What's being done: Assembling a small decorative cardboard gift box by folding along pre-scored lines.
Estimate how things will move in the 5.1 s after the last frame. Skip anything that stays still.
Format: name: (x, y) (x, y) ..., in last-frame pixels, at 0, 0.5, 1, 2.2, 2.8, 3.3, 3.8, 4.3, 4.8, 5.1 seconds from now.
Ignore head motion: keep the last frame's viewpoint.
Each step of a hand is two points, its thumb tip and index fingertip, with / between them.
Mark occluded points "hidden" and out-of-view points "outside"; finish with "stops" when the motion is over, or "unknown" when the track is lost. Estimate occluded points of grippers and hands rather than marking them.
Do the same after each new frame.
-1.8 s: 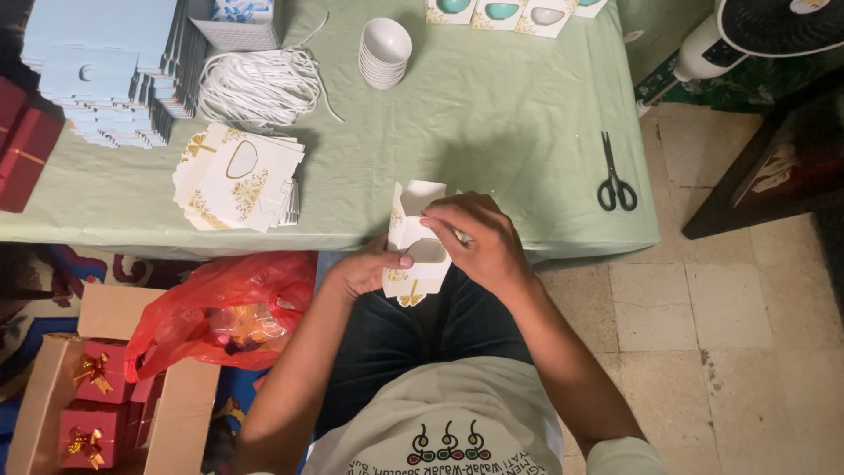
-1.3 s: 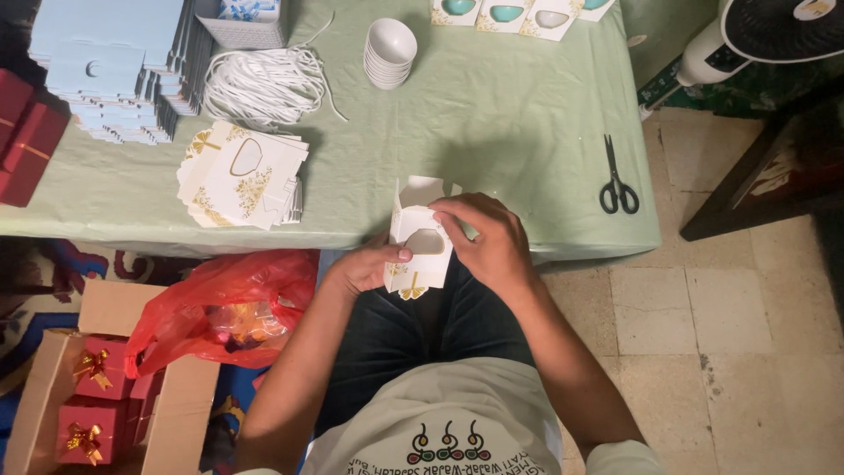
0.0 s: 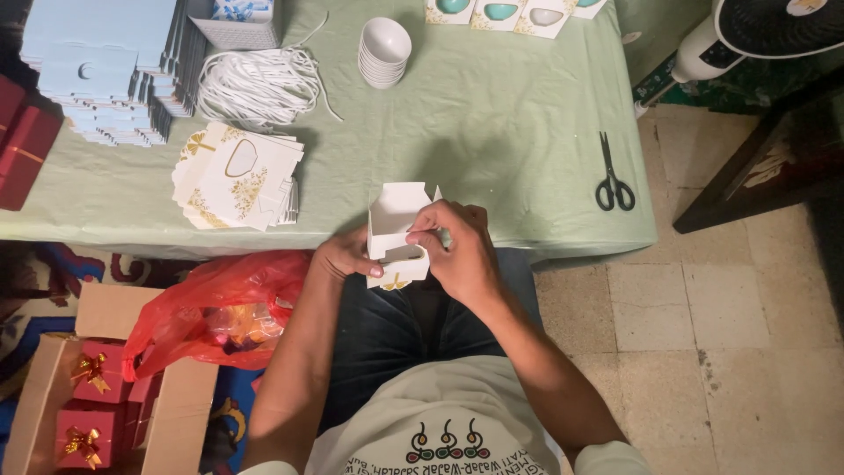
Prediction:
white and gold cardboard gift box: (400, 236) (401, 239) (402, 244) (403, 252) (401, 244) (399, 244) (400, 244) (437, 199) (439, 179) (432, 178)
left hand: (384, 283)/(413, 233) (392, 279)/(416, 233) (387, 289)/(413, 231) (392, 294)/(419, 222) (388, 291)/(410, 221) (388, 289)/(414, 220) (389, 289)/(415, 223) (421, 243)/(413, 160) (413, 188)/(410, 153) (415, 183)/(404, 162)
right hand: (406, 235)/(415, 230) (399, 233)/(399, 238) (420, 238)/(423, 230) (419, 230)/(423, 237) (398, 252)/(405, 214) (404, 255)/(404, 230) (411, 252)/(401, 235) (427, 227)/(425, 192) (430, 203)/(427, 179) (425, 205)/(418, 183)

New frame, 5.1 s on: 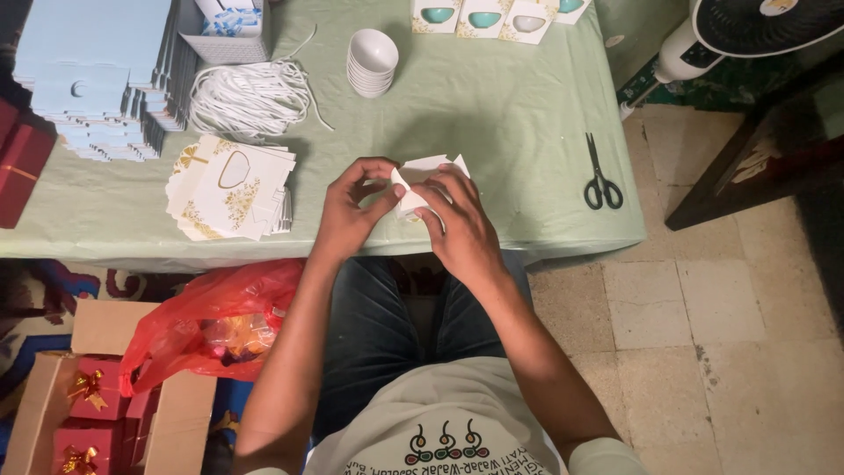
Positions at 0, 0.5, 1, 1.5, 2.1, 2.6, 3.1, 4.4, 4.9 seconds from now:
left hand: (408, 189)/(396, 168) (396, 183)/(398, 171) (400, 185)/(392, 178) (400, 185)/(383, 183) (399, 187)/(380, 172) (396, 189)/(394, 183) (388, 187)/(394, 182) (403, 201)/(412, 175) (422, 195)/(426, 168)
right hand: (418, 210)/(410, 189) (412, 217)/(406, 179) (387, 221)/(402, 191) (384, 222)/(415, 174) (383, 224)/(409, 183) (382, 222)/(400, 184) (392, 213)/(396, 195) (454, 179)/(449, 152) (448, 184)/(448, 165)

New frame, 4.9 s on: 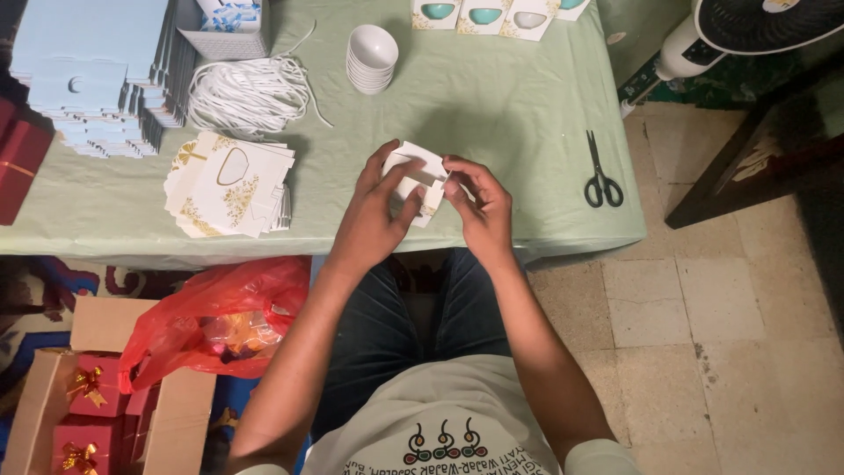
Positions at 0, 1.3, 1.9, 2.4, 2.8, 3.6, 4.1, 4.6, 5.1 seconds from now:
left hand: (420, 190)/(425, 163) (451, 194)/(433, 174) (436, 191)/(428, 174) (438, 193)/(429, 184) (441, 193)/(429, 183) (410, 172)/(395, 149) (421, 191)/(400, 156) (412, 178)/(408, 154) (417, 185)/(418, 148)
right hand: (447, 180)/(447, 160) (449, 175)/(452, 158) (443, 178)/(442, 159) (441, 181)/(439, 165) (442, 183)/(436, 172) (440, 174)/(442, 155) (444, 181)/(443, 159) (436, 181)/(442, 156) (437, 191)/(453, 192)

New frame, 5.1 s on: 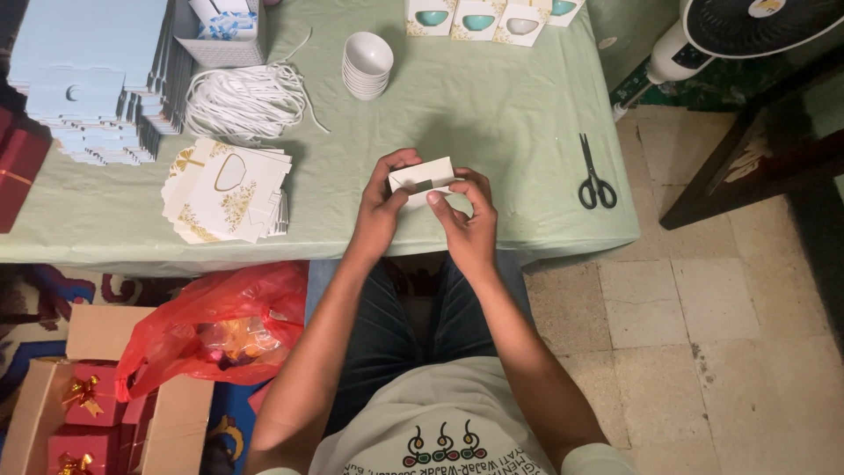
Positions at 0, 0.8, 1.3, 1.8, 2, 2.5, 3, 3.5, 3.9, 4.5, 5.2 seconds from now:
white and gold cardboard gift box: (422, 181) (429, 177) (428, 185) (426, 190) (424, 189) (426, 194) stops
left hand: (412, 189)/(413, 152) (434, 198)/(423, 182) (426, 193)/(422, 191) (423, 188)/(414, 200) (424, 188)/(412, 197) (426, 197)/(411, 172) (426, 201)/(406, 168) (418, 202)/(406, 167) (427, 197)/(422, 196) (422, 190)/(411, 202) (427, 192)/(402, 164)
right hand: (432, 194)/(448, 195) (450, 180)/(446, 187) (441, 188)/(454, 200) (437, 187)/(448, 204) (434, 185)/(444, 203) (434, 195)/(450, 206) (435, 204)/(452, 198) (429, 202)/(441, 203) (434, 199)/(443, 213) (438, 204)/(450, 214) (430, 204)/(459, 191)

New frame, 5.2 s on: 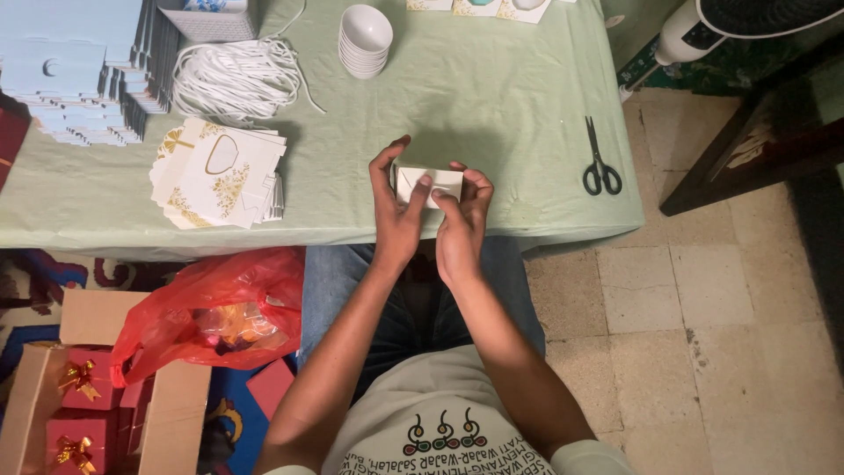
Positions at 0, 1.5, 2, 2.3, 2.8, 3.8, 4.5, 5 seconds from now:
white and gold cardboard gift box: (429, 186) (429, 189) (418, 185) (410, 180) (407, 180) (406, 178) (412, 183) (414, 180)
left hand: (428, 177)/(403, 148) (438, 212)/(421, 161) (422, 207)/(415, 159) (421, 204)/(394, 160) (403, 199)/(385, 161) (393, 216)/(382, 157) (422, 207)/(403, 157) (425, 204)/(408, 157)
right hand: (431, 191)/(462, 176) (428, 194)/(453, 159) (436, 205)/(446, 184) (411, 221)/(419, 203) (398, 219)/(408, 195) (390, 217)/(405, 192) (399, 219)/(409, 184) (404, 215)/(416, 182)

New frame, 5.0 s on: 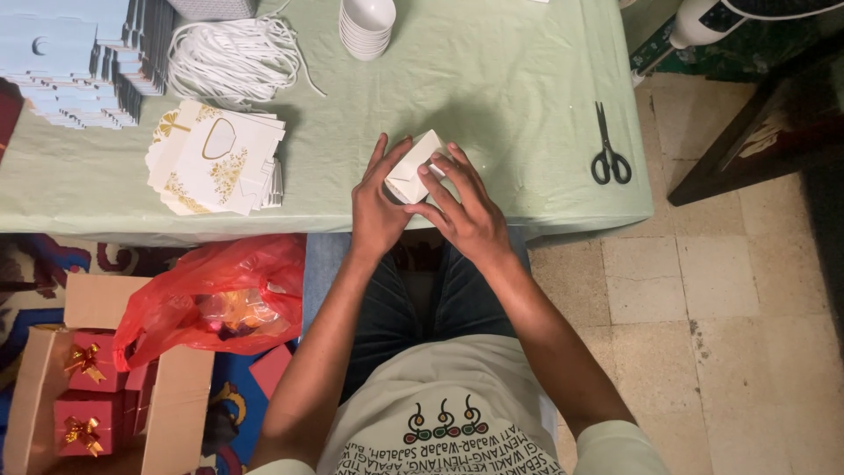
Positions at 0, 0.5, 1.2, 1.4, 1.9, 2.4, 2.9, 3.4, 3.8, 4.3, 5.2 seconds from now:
white and gold cardboard gift box: (415, 168) (416, 167) (420, 167) (420, 165) (419, 173) (426, 180) (427, 181) (427, 183) (426, 185) (418, 190) (426, 186)
left hand: (426, 193)/(409, 143) (428, 196)/(411, 143) (430, 199)/(417, 141) (431, 198)/(421, 139) (435, 196)/(427, 144) (438, 205)/(437, 151) (439, 207)/(440, 154) (435, 211)/(440, 156) (436, 214)/(444, 162) (417, 216)/(428, 164) (416, 216)/(433, 167)
right hand: (405, 203)/(417, 170) (404, 203)/(419, 169) (418, 195)/(419, 175) (418, 196)/(419, 173) (449, 181)/(455, 170) (459, 180)/(462, 180) (453, 184)/(458, 191) (455, 191)/(459, 195) (449, 192)/(459, 202) (439, 205)/(450, 195) (433, 211)/(433, 193)

